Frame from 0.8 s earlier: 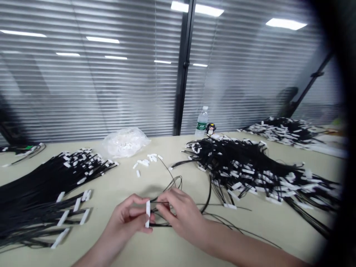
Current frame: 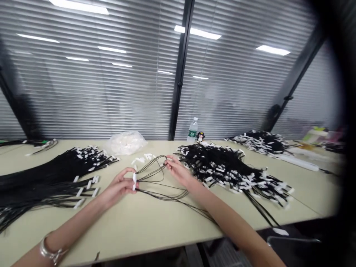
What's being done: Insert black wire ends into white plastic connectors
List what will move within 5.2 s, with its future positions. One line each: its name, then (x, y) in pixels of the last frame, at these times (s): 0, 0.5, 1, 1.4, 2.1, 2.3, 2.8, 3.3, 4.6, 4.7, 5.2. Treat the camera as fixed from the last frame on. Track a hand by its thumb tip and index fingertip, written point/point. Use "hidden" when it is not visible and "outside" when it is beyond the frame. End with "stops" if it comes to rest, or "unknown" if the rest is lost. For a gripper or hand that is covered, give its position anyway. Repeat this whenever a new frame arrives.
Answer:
right hand: (169, 162)/(165, 159) (161, 175)/(158, 177) (155, 181)/(150, 181) (160, 180)/(151, 180) (160, 187)/(153, 186) (156, 186)/(151, 182) (156, 187)/(151, 185) (153, 189)/(150, 188) (180, 155)/(177, 151) (178, 154)/(174, 153) (148, 212)/(132, 216)

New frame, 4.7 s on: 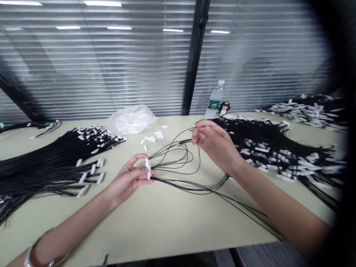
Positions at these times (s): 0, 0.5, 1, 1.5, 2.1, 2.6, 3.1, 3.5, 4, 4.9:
black wire harness with white connectors: (167, 166) (166, 169) (164, 164) (163, 163) (164, 163) (164, 160) (163, 175) (165, 173) stops
left hand: (149, 169)/(148, 157) (151, 173)/(150, 161) (146, 169)/(143, 156) (147, 170)/(143, 157) (145, 168)/(142, 156) (144, 164)/(142, 156) (152, 178)/(148, 168) (151, 178)/(147, 167) (151, 179)/(147, 168) (154, 179)/(153, 170)
right hand: (208, 128)/(201, 127) (166, 221)/(139, 233) (184, 179)/(178, 169) (177, 198)/(161, 202) (177, 166)/(176, 164) (221, 125)/(222, 118) (173, 175)/(172, 176) (178, 169)/(176, 169) stops

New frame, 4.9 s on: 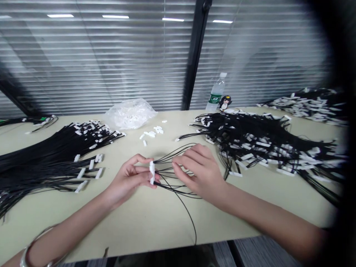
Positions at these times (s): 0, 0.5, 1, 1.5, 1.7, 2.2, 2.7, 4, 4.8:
black wire harness with white connectors: (166, 170) (163, 171) (162, 164) (166, 161) (168, 162) (165, 166) (166, 167) (165, 177) (164, 180)
left hand: (154, 174)/(153, 164) (155, 176)/(156, 165) (149, 167)/(148, 155) (148, 166)/(147, 157) (150, 168)/(149, 158) (152, 170)/(149, 160) (152, 171)/(150, 160) (157, 181)/(159, 170) (156, 182)/(157, 170)
right hand: (177, 166)/(175, 167) (173, 173)/(167, 169) (175, 171)/(167, 173) (223, 113)/(220, 109) (219, 117)/(217, 110) (177, 164)/(175, 167) (179, 164)/(176, 166) (173, 176)/(171, 175) (172, 174)/(169, 173)

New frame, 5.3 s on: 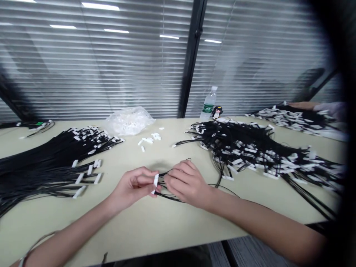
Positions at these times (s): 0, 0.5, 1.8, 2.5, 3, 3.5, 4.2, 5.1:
black wire harness with white connectors: (162, 182) (162, 184) (158, 163) (160, 168) (160, 171) (161, 170) (163, 164) (163, 176)
left hand: (157, 190)/(158, 180) (157, 187)/(159, 177) (146, 169)/(145, 159) (149, 173)/(148, 164) (151, 178)/(151, 170) (152, 176)/(150, 168) (143, 166)/(141, 155) (152, 182)/(144, 172)
right hand: (168, 186)/(167, 184) (167, 183)/(167, 182) (170, 179)/(158, 176) (165, 186)/(160, 190) (166, 185)/(162, 183) (167, 178)/(162, 178) (219, 121)/(216, 120) (172, 181)/(170, 181)

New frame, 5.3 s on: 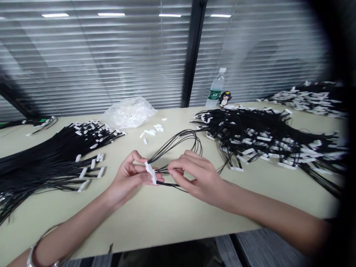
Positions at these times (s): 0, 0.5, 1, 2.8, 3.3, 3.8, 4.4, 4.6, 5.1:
black wire harness with white connectors: (165, 168) (164, 169) (165, 170) (172, 162) (171, 162) (168, 158) (166, 160) (168, 159) (165, 157)
left hand: (153, 174)/(144, 163) (153, 175)/(145, 164) (154, 176)/(145, 165) (146, 169)/(139, 159) (142, 169)/(134, 158) (144, 169)/(135, 158) (150, 170)/(143, 160) (150, 169)/(144, 161) (149, 167)/(142, 158)

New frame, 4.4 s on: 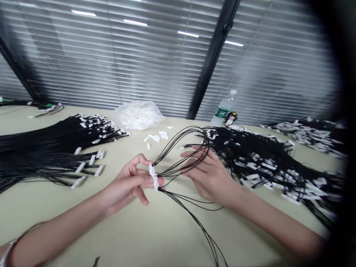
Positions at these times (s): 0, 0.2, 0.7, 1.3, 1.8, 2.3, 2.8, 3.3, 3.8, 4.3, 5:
black wire harness with white connectors: (174, 171) (175, 170) (174, 168) (176, 172) (181, 179) (175, 164) (178, 169) (177, 180) (178, 182) (177, 182) (175, 164)
left hand: (155, 178)/(149, 167) (156, 178)/(150, 167) (155, 175)/(148, 164) (158, 180)/(151, 168) (162, 185)/(156, 172) (155, 170)/(148, 161) (157, 172)/(150, 163) (163, 187)/(156, 175) (164, 192)/(159, 180) (167, 195)/(161, 184) (148, 170)/(142, 157)
right hand: (191, 173)/(182, 174) (188, 167)/(178, 166) (182, 194)/(173, 192) (176, 197)/(168, 191) (179, 199)/(174, 199) (205, 157)/(196, 157) (241, 129)/(240, 126) (184, 189)/(179, 190) (181, 195)/(180, 195) (180, 196)/(177, 196) (185, 192)/(179, 185)

